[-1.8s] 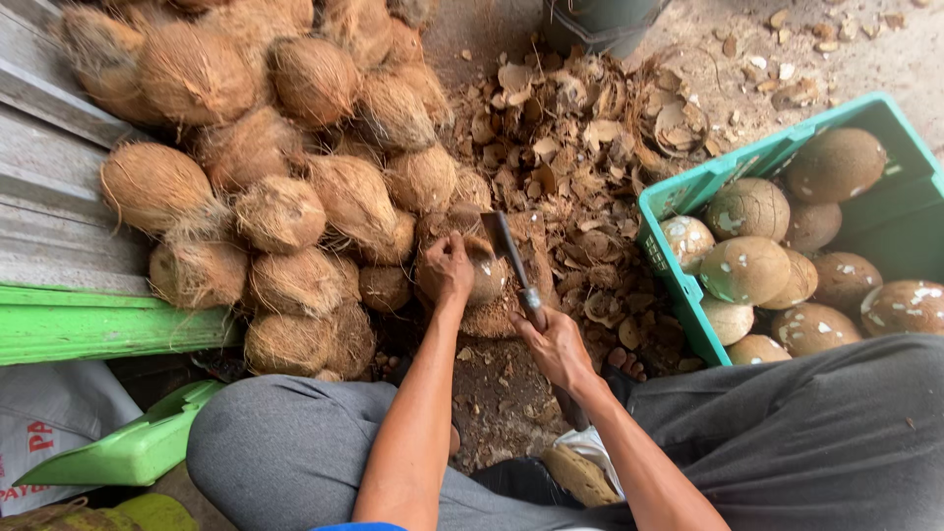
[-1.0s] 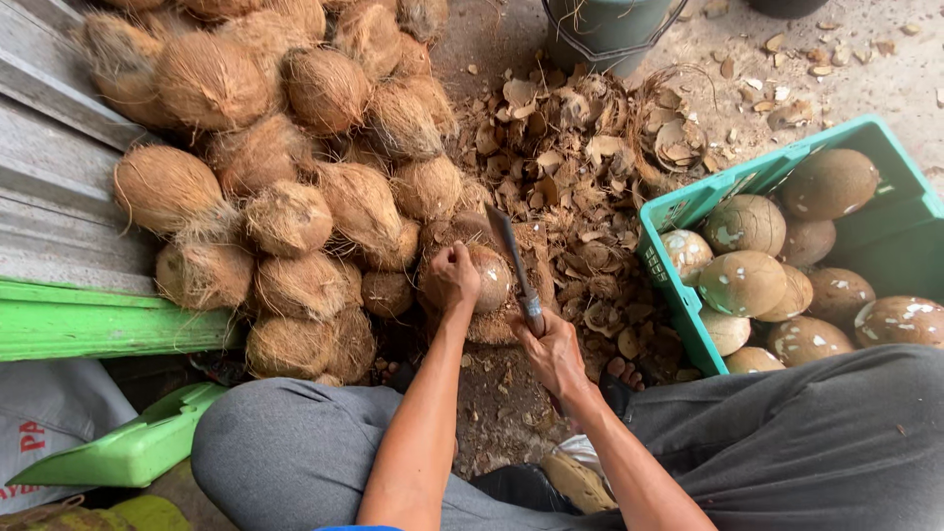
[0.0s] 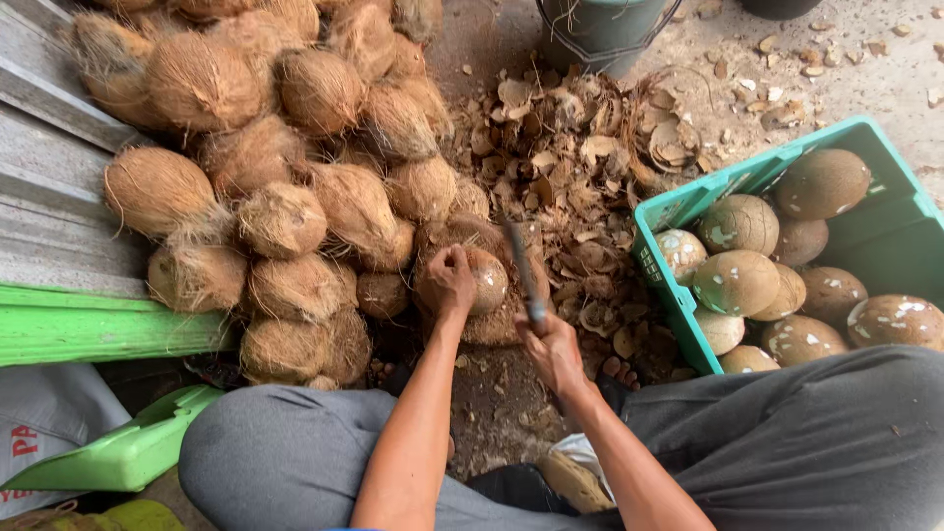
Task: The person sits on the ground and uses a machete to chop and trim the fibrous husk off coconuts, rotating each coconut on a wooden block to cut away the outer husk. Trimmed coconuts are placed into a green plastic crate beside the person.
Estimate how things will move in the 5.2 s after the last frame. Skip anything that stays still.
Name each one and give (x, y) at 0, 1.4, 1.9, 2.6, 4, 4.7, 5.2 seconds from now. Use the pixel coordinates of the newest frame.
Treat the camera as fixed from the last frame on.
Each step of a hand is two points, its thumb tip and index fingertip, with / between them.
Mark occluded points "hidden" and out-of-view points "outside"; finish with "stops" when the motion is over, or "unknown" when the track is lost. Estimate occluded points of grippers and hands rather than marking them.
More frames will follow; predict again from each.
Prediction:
machete with a dark handle: (533, 302) (554, 286) (534, 307) (544, 288) (524, 307) (548, 287) (545, 305)
left hand: (452, 243)/(465, 263) (464, 250)/(463, 257) (469, 254)/(467, 262) (459, 263)/(447, 266) (449, 239)/(453, 266) (459, 252)/(464, 265) (455, 253)/(460, 262)
right hand: (520, 316)/(527, 337) (534, 312)/(529, 320) (519, 331)/(533, 352) (534, 318)/(531, 326) (508, 324)/(507, 323) (525, 314)/(537, 336) (521, 320)/(529, 345)

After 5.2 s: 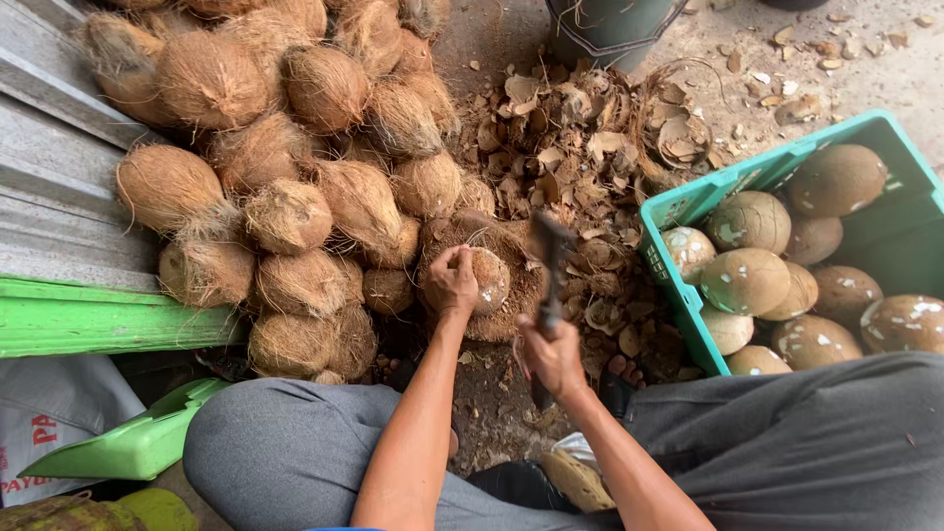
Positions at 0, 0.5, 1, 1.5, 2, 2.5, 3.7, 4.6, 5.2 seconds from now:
machete with a dark handle: (550, 302) (533, 306) (534, 296) (534, 320) (532, 311) (529, 301) (526, 309) (534, 315) (537, 294)
left hand: (462, 249)/(467, 258) (463, 246)/(470, 258) (468, 249)/(469, 262) (475, 252)/(452, 253) (464, 247)/(466, 257) (465, 247)/(472, 260) (463, 251)/(470, 268) (471, 251)/(444, 249) (464, 243)/(468, 261)
right hand: (526, 317)/(534, 342) (515, 325)/(530, 347) (524, 321)/(536, 343) (521, 344)/(534, 356) (517, 330)/(533, 351) (517, 325)/(532, 350) (518, 325)/(534, 349) (523, 329)/(531, 338) (523, 316)/(525, 328)

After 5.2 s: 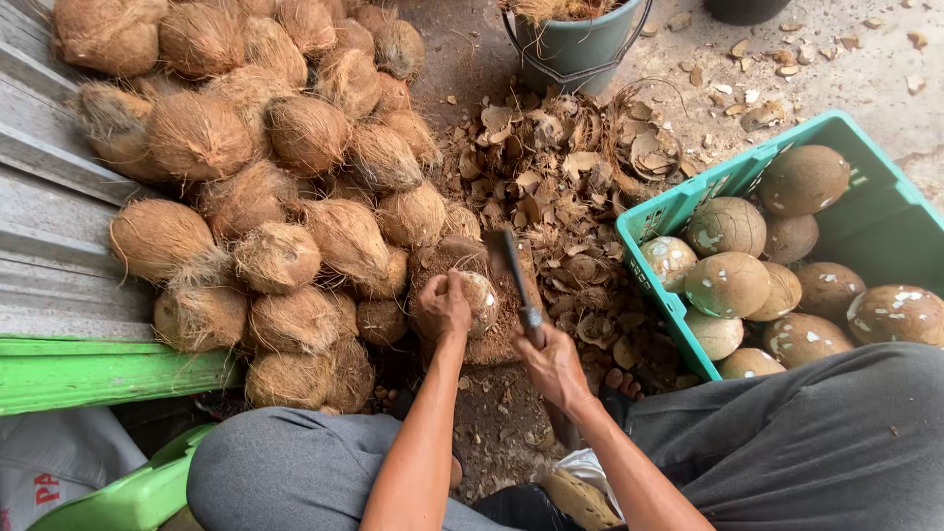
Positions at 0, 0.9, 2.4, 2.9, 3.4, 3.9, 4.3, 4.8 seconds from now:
machete with a dark handle: (528, 311) (535, 313) (522, 329) (543, 320) (538, 310) (533, 327) (523, 331) (534, 320)
left hand: (454, 267)/(460, 284) (460, 277)/(462, 290) (464, 275)/(460, 299) (469, 271)/(462, 287) (472, 275)/(467, 293) (488, 274)/(459, 274) (466, 280)/(449, 278) (465, 285)/(450, 277)
right hand: (517, 334)/(519, 346) (525, 344)/(525, 348) (534, 357)/(538, 369) (532, 346)/(541, 360) (533, 341)/(533, 349) (522, 350)/(533, 361) (515, 351)/(518, 361) (523, 340)/(539, 358)

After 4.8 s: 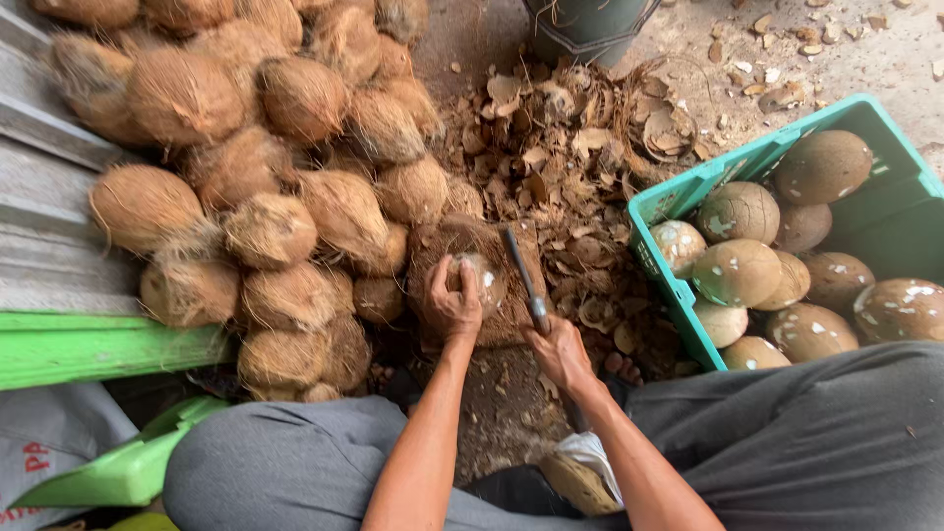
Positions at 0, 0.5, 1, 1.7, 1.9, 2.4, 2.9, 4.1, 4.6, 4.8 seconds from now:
left hand: (465, 266)/(450, 257) (465, 265)/(449, 260) (459, 271)/(442, 262) (465, 274)/(441, 264) (471, 270)/(441, 265) (463, 270)/(448, 258) (447, 245)/(452, 268) (451, 248)/(454, 267) (464, 249)/(461, 260) (473, 261)/(446, 270)
right hand: (523, 323)/(538, 341) (532, 323)/(539, 337) (515, 337)/(516, 349) (520, 331)/(523, 342) (521, 318)/(533, 340) (519, 341)/(535, 350) (515, 313)/(528, 335) (513, 309)/(525, 335) (510, 315)/(514, 333) (514, 311)/(526, 330)

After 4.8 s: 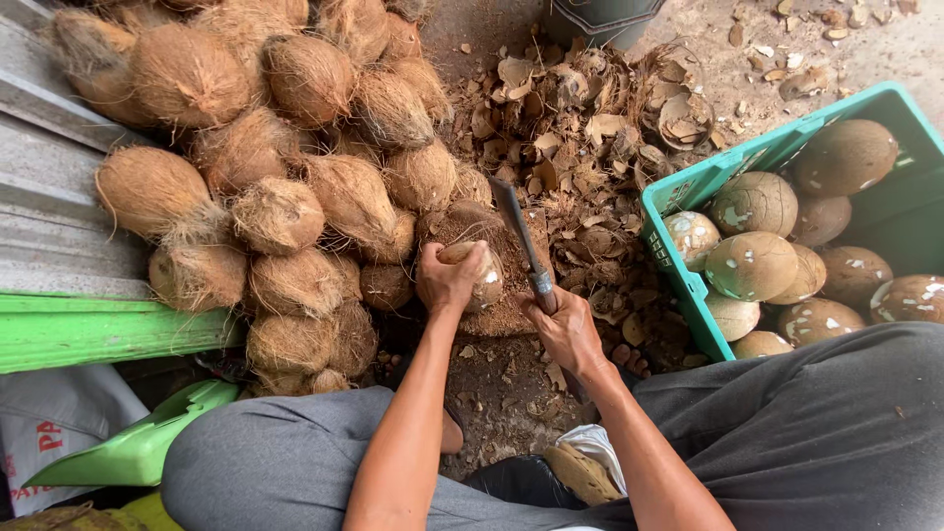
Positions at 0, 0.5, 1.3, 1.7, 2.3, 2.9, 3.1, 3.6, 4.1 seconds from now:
machete with a dark handle: (538, 277) (530, 295) (529, 297) (529, 288) (542, 287) (534, 305) (547, 288) stops
left hand: (479, 248)/(451, 257) (465, 229)/(462, 235) (459, 233)/(455, 235) (437, 238)/(419, 254) (470, 245)/(470, 262) (473, 251)/(466, 260) (470, 248)/(466, 259) (453, 247)/(451, 258) (451, 250)/(453, 261)
right hand: (520, 300)/(532, 318) (521, 315)/(520, 314) (518, 319)/(535, 334) (519, 310)/(529, 328) (530, 312)/(549, 335) (531, 330)/(535, 342) (537, 315)/(539, 326) (536, 315)/(534, 320) (528, 313)/(531, 324)

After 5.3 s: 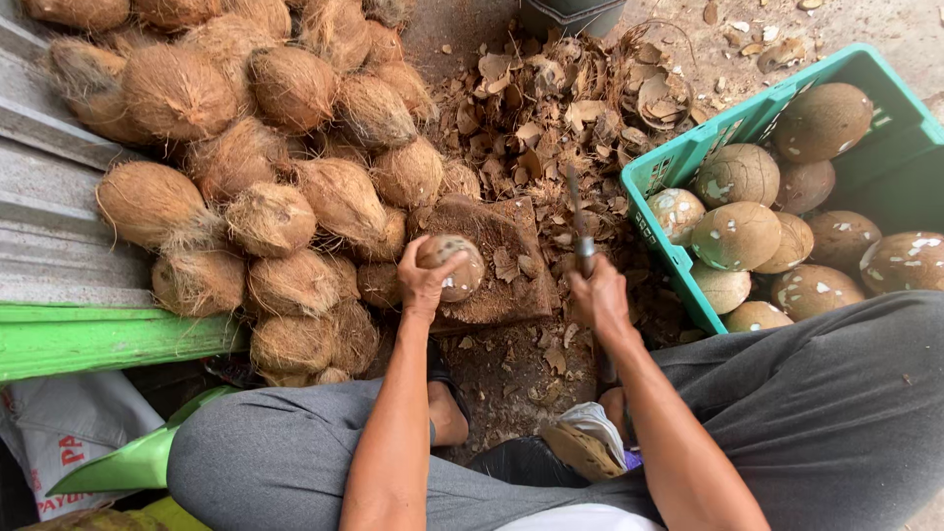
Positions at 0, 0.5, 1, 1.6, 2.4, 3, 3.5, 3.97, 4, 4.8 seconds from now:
machete with a dark handle: (584, 245) (526, 286) (527, 284) (528, 287) (525, 287) (524, 283) (537, 285) (523, 296) (524, 295) (538, 302)
small brown coconut with white patches: (450, 268) (465, 271) (472, 270) stops
left hand: (460, 259)/(433, 238) (449, 230)/(451, 249) (453, 233)/(460, 260) (454, 234)/(461, 250) (456, 238)/(464, 250) (453, 239)/(459, 260) (450, 242)/(454, 251) (454, 238)/(456, 251) (460, 236)/(456, 252) (458, 245)/(452, 255)
right hand: (568, 267)/(573, 272) (514, 299)/(531, 314) (515, 308)/(521, 321) (520, 309)/(523, 316) (526, 310)/(532, 320) (513, 300)/(537, 324) (517, 314)/(523, 329) (517, 318)/(518, 328) (517, 318)/(519, 328) (530, 324)/(525, 327)

